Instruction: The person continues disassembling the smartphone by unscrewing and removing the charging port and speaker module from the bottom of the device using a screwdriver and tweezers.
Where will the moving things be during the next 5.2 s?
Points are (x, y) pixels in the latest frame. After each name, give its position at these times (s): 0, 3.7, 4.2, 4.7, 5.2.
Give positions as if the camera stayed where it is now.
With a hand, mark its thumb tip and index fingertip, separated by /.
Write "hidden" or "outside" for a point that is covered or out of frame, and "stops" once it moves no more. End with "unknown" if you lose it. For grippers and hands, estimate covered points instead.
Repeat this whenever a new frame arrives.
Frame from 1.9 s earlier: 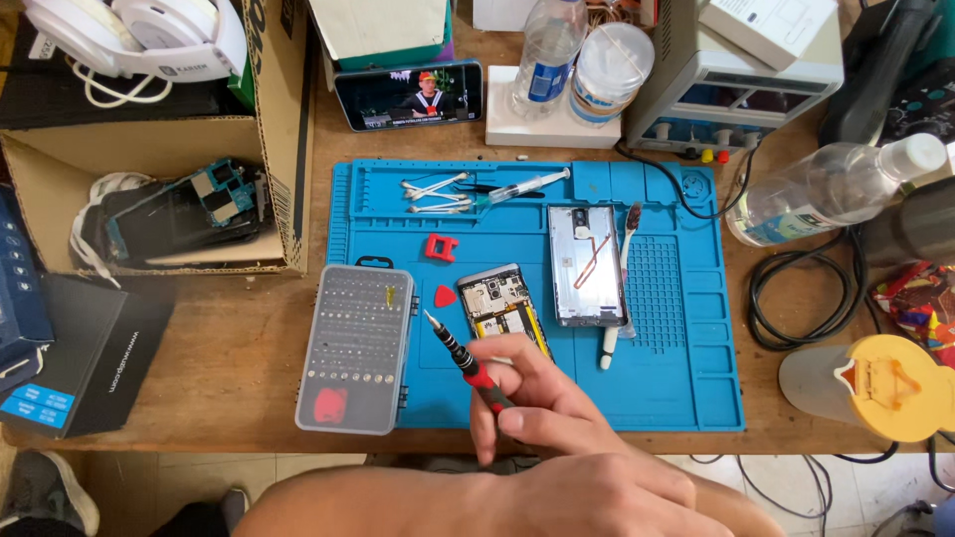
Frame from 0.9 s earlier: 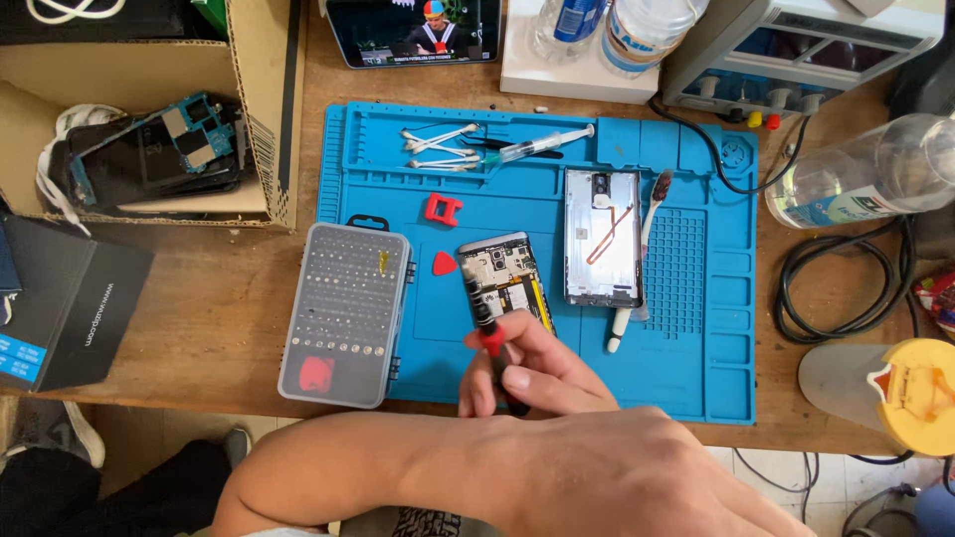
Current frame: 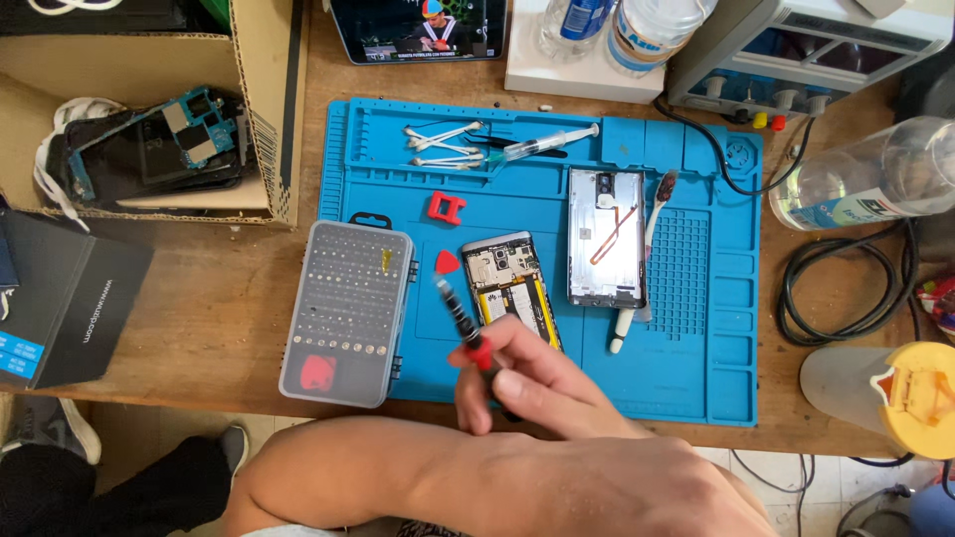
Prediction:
red and black precision screwdriver: (477, 349) (558, 311) (714, 288) (721, 315) (681, 349)
left hand: (511, 437)/(544, 428) (604, 407)/(590, 429) (603, 468)/(647, 471) (535, 385)/(547, 319) (504, 373)/(518, 306)
right hand: (502, 385)/(465, 374) (568, 327)/(533, 340) (697, 290)/(665, 317) (744, 351)/(783, 334) (690, 372)/(785, 340)

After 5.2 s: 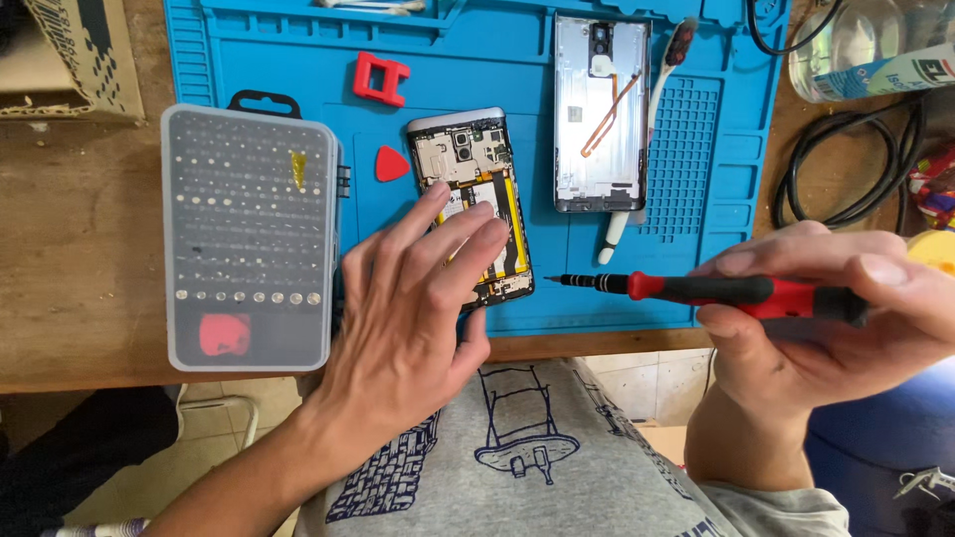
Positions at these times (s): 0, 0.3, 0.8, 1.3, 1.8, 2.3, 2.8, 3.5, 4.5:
red and black precision screwdriver: (709, 289) (690, 267) (755, 260) (739, 271) (747, 266) (755, 260) (754, 257) (732, 270) (623, 272)
opened smartphone with exposed battery: (472, 209) (474, 213) (474, 213) (474, 213) (483, 207) (482, 128) (498, 158) (479, 200) (479, 200)
left hand: (472, 315)/(493, 242) (448, 358)/(383, 244) (401, 386)/(290, 197) (469, 341)/(527, 165) (484, 337)/(557, 169) (462, 164)/(500, 108) (490, 207)/(500, 173) (478, 314)/(462, 337) (458, 314)/(492, 291)
right hand: (713, 315)/(870, 284) (715, 285)/(835, 249) (814, 295)/(872, 268) (807, 287)/(845, 267) (820, 275)/(844, 256) (827, 266)/(851, 246) (825, 265)/(850, 244) (782, 290)/(889, 237) (628, 297)/(735, 250)

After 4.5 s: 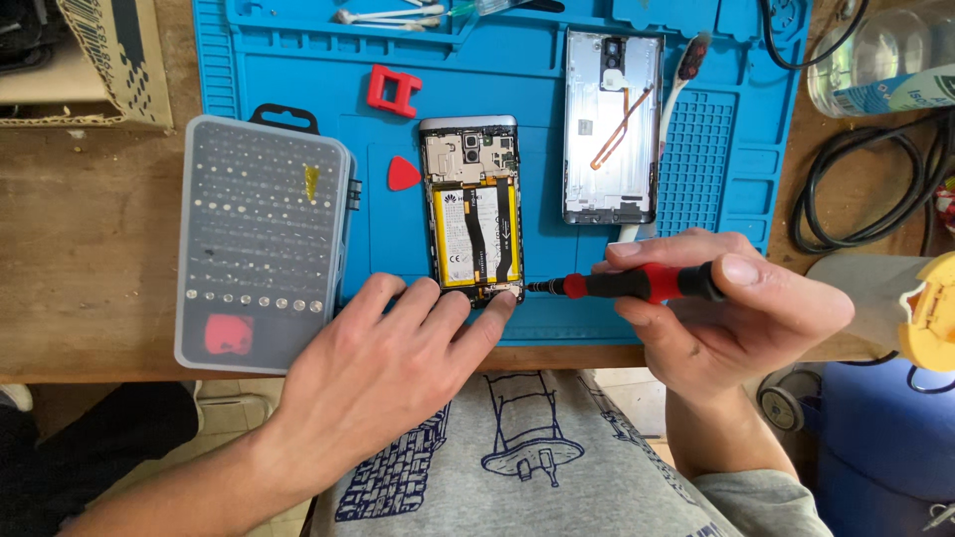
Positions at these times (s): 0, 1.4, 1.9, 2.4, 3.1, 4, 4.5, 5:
red and black precision screwdriver: (627, 283) (599, 326) (594, 329) (599, 327) (628, 326) (612, 325) stops
left hand: (464, 320)/(498, 298) (581, 338)/(613, 312) (584, 344)/(616, 310) (600, 344)/(603, 319) (616, 328)/(590, 313) (626, 323)/(575, 313) (640, 320)/(575, 314) (631, 322)/(578, 307)
right hand: (633, 309)/(740, 265) (666, 434)/(623, 354) (667, 440)/(614, 352) (685, 465)/(627, 352) (688, 376)/(684, 354) (676, 375)/(677, 357) (673, 363)/(676, 351) (669, 372)/(664, 364)

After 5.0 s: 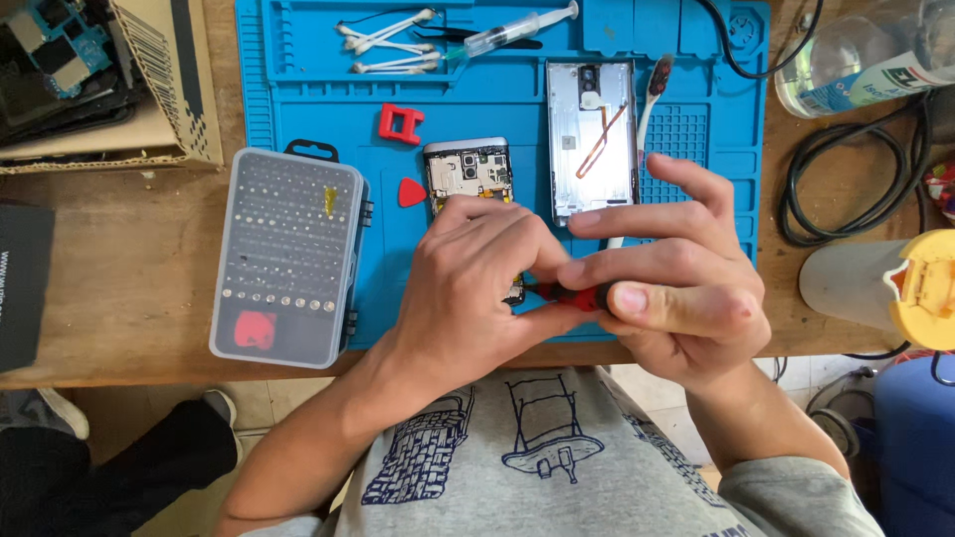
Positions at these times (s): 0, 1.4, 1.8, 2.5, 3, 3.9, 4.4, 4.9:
red and black precision screwdriver: (583, 297) (592, 292) (567, 300) (579, 297) (580, 301) (594, 283) (605, 292) (627, 296)
left hand: (605, 302)/(556, 289) (525, 316)/(529, 234) (508, 311)/(513, 228) (507, 310)/(512, 251) stops
right hand: (624, 328)/(611, 314) (518, 283)/(601, 274) (534, 306)/(543, 277) (529, 302)/(562, 289) (566, 317)/(566, 292) (565, 333)/(597, 262) (578, 314)/(607, 278) (634, 323)/(650, 298)

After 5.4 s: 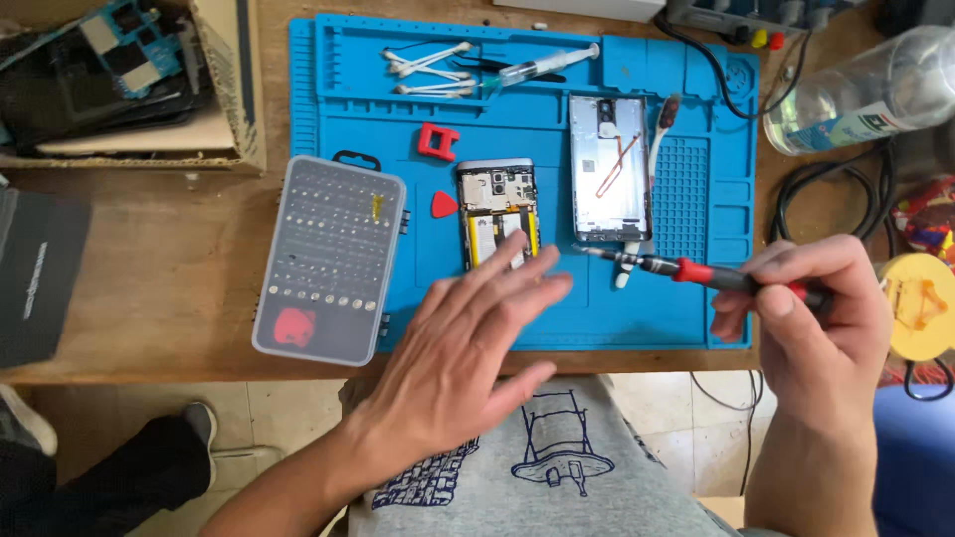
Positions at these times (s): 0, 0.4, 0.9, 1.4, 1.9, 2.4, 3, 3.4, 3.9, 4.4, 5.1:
red and black precision screwdriver: (709, 276) (628, 274) (616, 268) (628, 262) (631, 259) (625, 264) (630, 254) (640, 256) (625, 244) (635, 249) (636, 239)
clear plastic screwdriver bit case: (330, 260) (344, 257) (358, 278) stops
black tweezers: (504, 69) (504, 69) (504, 69) (504, 69) (504, 69) (504, 69) (504, 69) (504, 69) (514, 63) (496, 48) (518, 358)
clear syringe with green tip: (540, 67) (540, 67) (540, 67) (540, 67) (540, 67) (540, 67) (540, 67) (540, 67) (570, 66) (580, 97) (580, 97)
left hand: (550, 372)/(563, 291) (409, 346)/(372, 244) (421, 333)/(379, 247) (489, 293)/(432, 265) (467, 269)/(434, 254) (432, 374)/(307, 299) (438, 271)/(422, 241) (459, 65)/(470, 40) (470, 79)/(459, 63) (456, 88)/(436, 73) (576, 372)/(559, 371)
right hand: (766, 303)/(767, 288) (658, 320)/(682, 312) (649, 318)/(673, 310) (661, 311)/(678, 306) (664, 309)/(681, 303) (651, 313)/(681, 308) (657, 308)/(686, 308) (665, 308)/(689, 311) (651, 293)/(671, 299) (658, 295)/(676, 289) (664, 287)/(675, 244)

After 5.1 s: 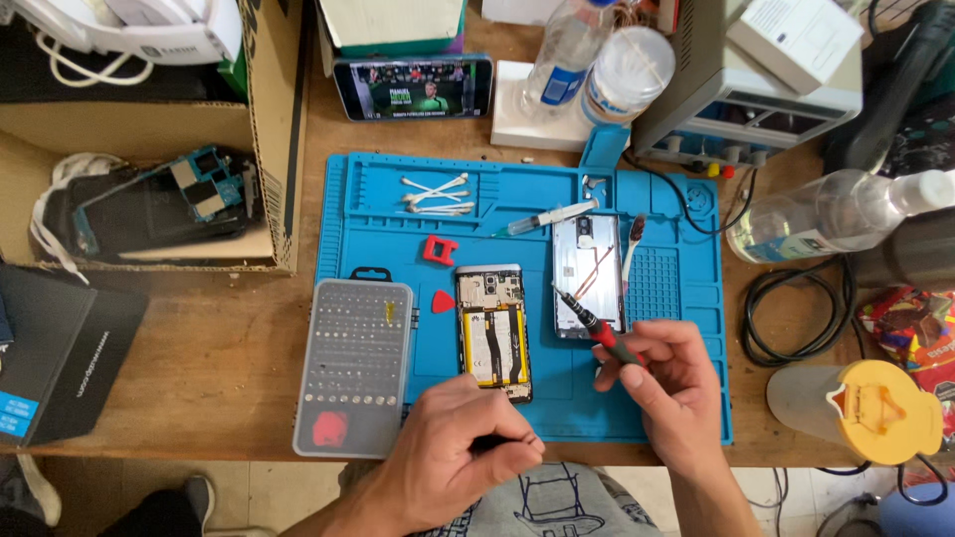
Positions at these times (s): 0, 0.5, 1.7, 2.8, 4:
red and black precision screwdriver: (604, 334) (621, 309) (594, 338) (594, 349) (591, 347)
clear plastic screwdriver bit case: (354, 367) (354, 367) (354, 367) (354, 367) (239, 359)
black tweezers: (489, 443) (388, 295) hidden (536, 366) (528, 353)
left hand: (535, 457)/(527, 456) (414, 310)/(412, 269) (527, 443)/(556, 394) (425, 392)/(397, 335) (270, 415)/(288, 337)
right hand: (629, 380)/(639, 339) (652, 352)/(672, 333) (563, 379)/(570, 352) (539, 382)/(558, 376) (540, 374)/(559, 373)

